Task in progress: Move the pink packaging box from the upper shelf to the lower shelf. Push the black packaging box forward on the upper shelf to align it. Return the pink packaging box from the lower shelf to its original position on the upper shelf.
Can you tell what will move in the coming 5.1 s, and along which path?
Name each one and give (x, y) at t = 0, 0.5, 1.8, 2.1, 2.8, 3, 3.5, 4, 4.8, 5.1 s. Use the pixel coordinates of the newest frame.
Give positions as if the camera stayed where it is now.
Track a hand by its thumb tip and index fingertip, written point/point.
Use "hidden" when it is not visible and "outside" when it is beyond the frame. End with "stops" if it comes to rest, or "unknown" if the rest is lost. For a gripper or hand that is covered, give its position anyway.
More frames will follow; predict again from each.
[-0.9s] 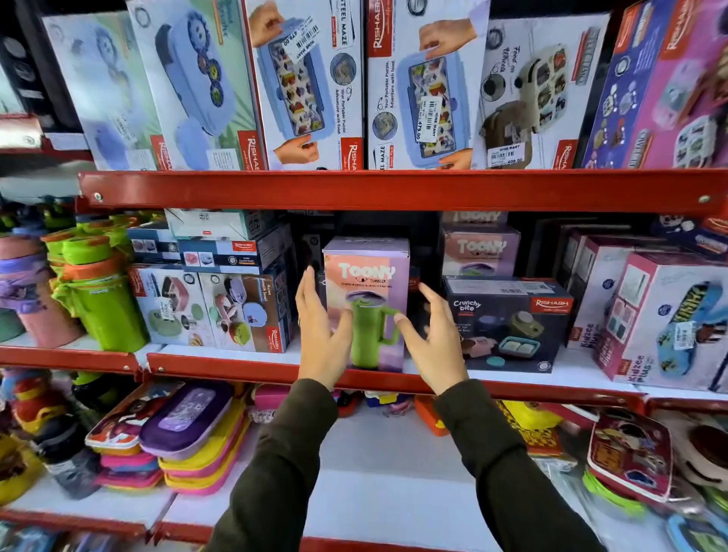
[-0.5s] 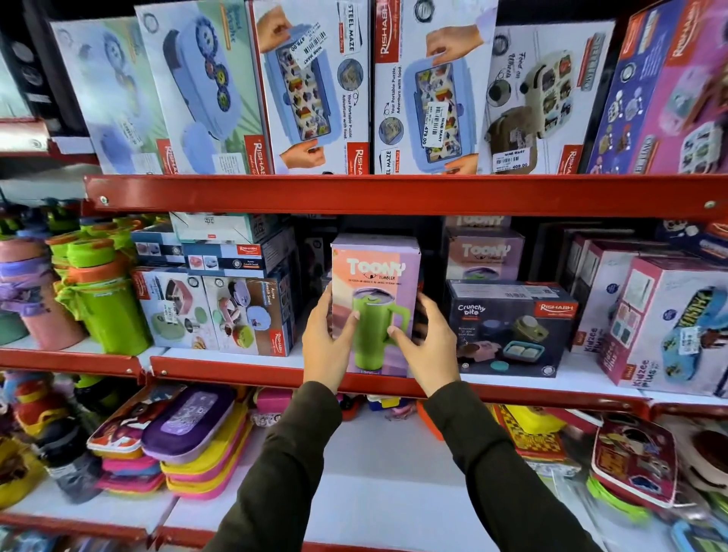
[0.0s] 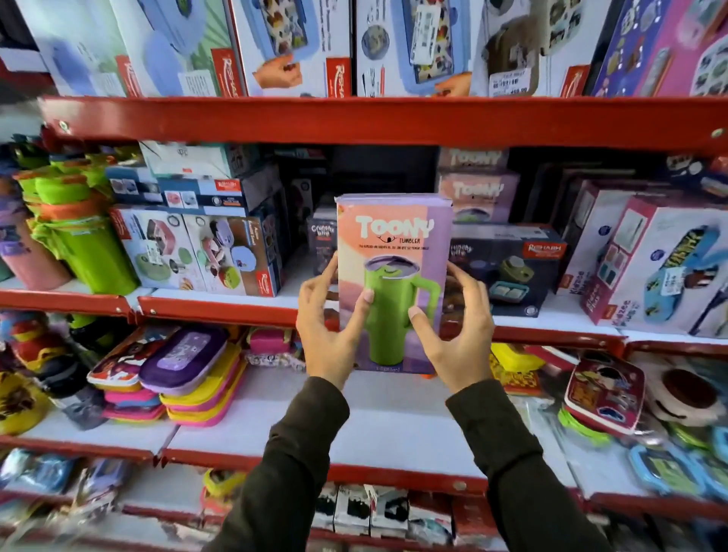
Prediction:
pink Toony tumbler box: (390, 285) (410, 405) (410, 418) (410, 418) (410, 418) (410, 418) (410, 418) (410, 418) (428, 400) (449, 355)
black Crunchy Bite box: (506, 270) (506, 270) (506, 270) (494, 273) (435, 266) (388, 259) (357, 270) stops
left hand: (367, 291)/(338, 260) (394, 429)/(373, 394) (441, 285)/(425, 248) (443, 286)/(428, 261) (377, 265)/(365, 243) (337, 271)/(327, 249) (310, 282)/(301, 258) (335, 332)/(326, 303) (413, 415)/(387, 382) (429, 367)/(400, 321)
right hand: (414, 307)/(443, 266) (425, 443)/(447, 407) (523, 294)/(561, 266) (529, 299)/(547, 278) (484, 282)/(501, 263) (437, 282)/(455, 257) (400, 294)/(416, 273) (444, 330)/(449, 323) (450, 421)/(479, 377) (479, 362)/(505, 328)

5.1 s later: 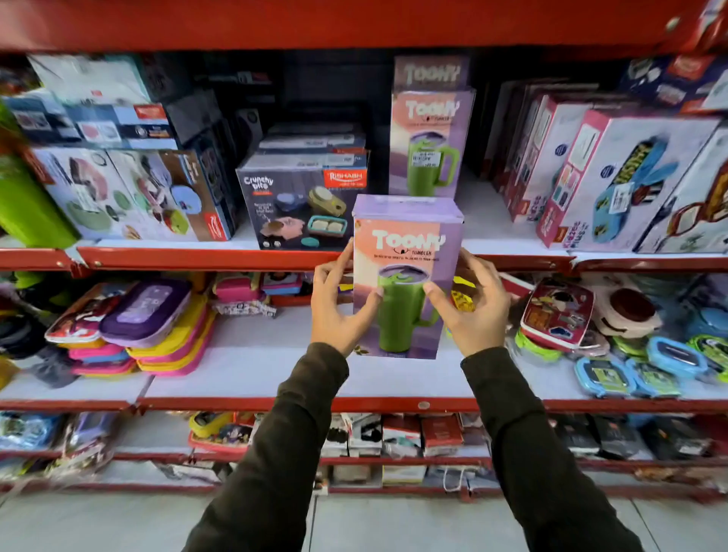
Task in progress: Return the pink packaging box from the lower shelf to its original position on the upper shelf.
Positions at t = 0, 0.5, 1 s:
pink Toony tumbler box: (404, 279) (422, 232) (446, 163)
left hand: (379, 289)/(352, 247) (397, 235)/(365, 189) (424, 168)/(397, 119)
right hand: (428, 281)/(455, 246) (453, 222)/(480, 186) (473, 163)/(498, 128)

